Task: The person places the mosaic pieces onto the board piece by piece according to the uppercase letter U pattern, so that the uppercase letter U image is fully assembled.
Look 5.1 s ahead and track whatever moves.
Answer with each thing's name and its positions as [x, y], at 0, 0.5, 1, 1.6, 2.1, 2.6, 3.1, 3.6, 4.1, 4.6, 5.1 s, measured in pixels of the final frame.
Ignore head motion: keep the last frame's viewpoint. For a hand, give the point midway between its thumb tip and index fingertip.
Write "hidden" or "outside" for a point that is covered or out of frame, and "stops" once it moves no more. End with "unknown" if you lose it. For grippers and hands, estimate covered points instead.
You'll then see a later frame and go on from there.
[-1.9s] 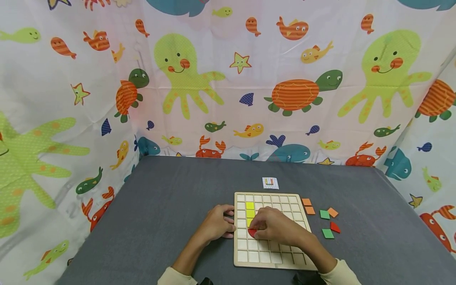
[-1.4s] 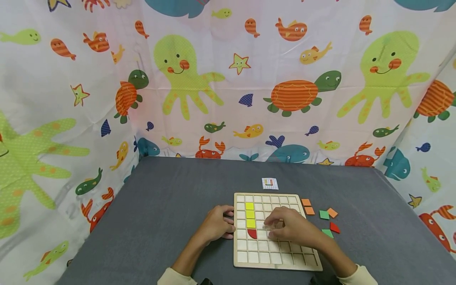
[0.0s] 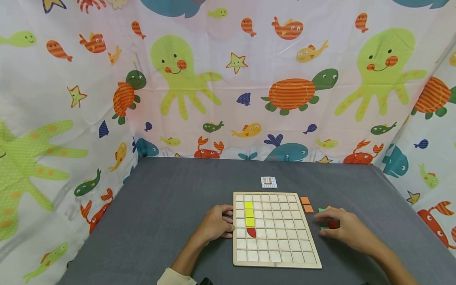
green square tile: [325, 230] [326, 231] [328, 231] [320, 228] [305, 223] [287, 221] [274, 221] [268, 223] [263, 229] [261, 233] [261, 233]
right hand: [315, 225] [322, 228] [326, 231] [317, 228] [303, 223] [286, 220] [273, 220] [268, 222] [264, 229] stops

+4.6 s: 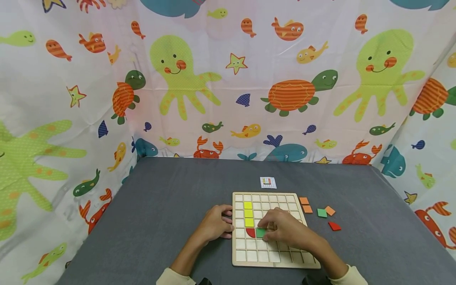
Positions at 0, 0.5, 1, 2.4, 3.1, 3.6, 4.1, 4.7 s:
right hand: [261, 232] [261, 231] [270, 223] [313, 205] [321, 211] stops

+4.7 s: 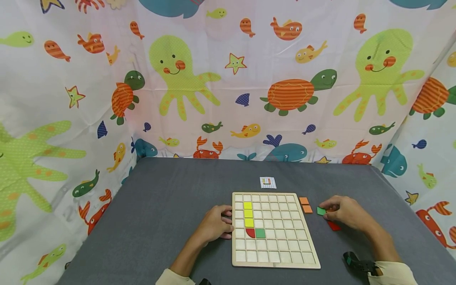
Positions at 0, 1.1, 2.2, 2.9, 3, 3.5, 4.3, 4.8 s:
green square tile: [321, 211] [303, 211] [278, 226] [271, 233] stops
right hand: [321, 211] [302, 213] [279, 225] [272, 233] [271, 234] [272, 232] [274, 226] [285, 222]

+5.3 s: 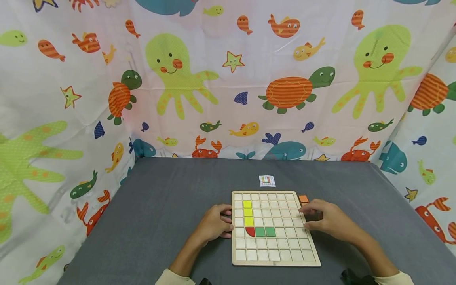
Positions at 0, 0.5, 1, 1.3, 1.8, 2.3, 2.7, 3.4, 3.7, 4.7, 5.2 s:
red quarter-circle tile: [335, 224] [335, 224] [334, 224] [334, 226] [332, 226] [331, 227] [325, 229] [325, 230] [322, 230] [288, 230] [281, 231]
right hand: [300, 218] [317, 219] [327, 222] [330, 224] [329, 225] [327, 226] [321, 225] [321, 228] [319, 228] [285, 228] [278, 229]

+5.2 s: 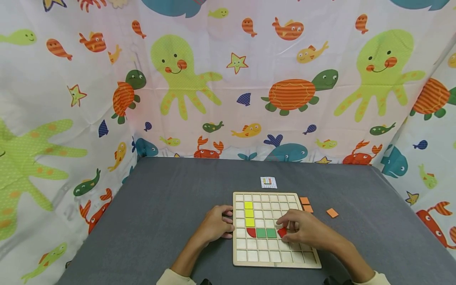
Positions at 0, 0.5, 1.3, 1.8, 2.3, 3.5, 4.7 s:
orange square tile: [333, 213] [333, 213] [333, 213] hidden hidden [332, 216] [304, 215]
right hand: [280, 230] [280, 232] [284, 225] [304, 211] [321, 207] [332, 215] [304, 214]

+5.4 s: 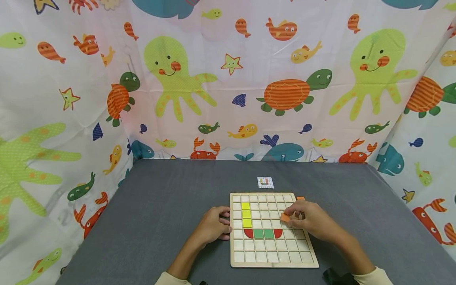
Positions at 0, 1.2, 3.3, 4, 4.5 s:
orange square tile: [286, 218] [278, 223] stops
right hand: [285, 217] [279, 221] [306, 210] stops

